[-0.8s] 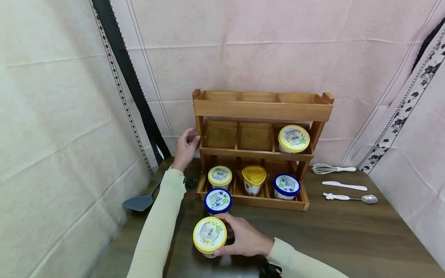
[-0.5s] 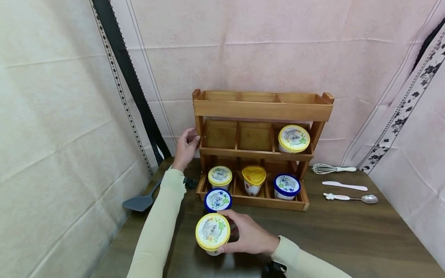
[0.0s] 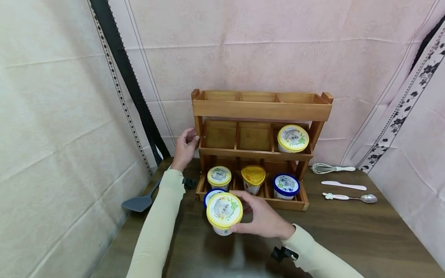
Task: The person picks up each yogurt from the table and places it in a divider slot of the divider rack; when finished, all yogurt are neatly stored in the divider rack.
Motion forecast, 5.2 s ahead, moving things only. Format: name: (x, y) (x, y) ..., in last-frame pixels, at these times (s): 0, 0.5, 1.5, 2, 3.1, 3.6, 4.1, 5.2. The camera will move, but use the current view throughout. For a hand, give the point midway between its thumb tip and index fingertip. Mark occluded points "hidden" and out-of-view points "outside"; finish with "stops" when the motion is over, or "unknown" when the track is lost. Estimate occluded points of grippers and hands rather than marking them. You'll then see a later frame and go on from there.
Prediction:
yogurt cup with yellow lid: (225, 213) (239, 184) (251, 142) (256, 134) (249, 136) stops
yogurt cup with blue lid: (211, 197) (211, 197) (211, 197) (211, 197) (211, 197) (211, 197) (211, 197) (219, 205)
right hand: (228, 209) (242, 182) (255, 141) (258, 134) (257, 140) (257, 151) (245, 173) (221, 199)

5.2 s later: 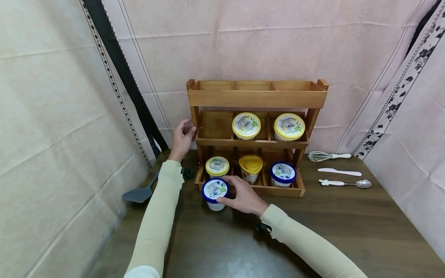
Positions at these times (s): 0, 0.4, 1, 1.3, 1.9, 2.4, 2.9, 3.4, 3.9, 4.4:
yogurt cup with blue lid: (216, 194) (214, 195) (214, 188) (213, 178) (212, 158) (215, 140) (214, 127) stops
right hand: (219, 189) (216, 190) (216, 184) (216, 175) (215, 155) (218, 138) (217, 127) (215, 125) (213, 126) (213, 128)

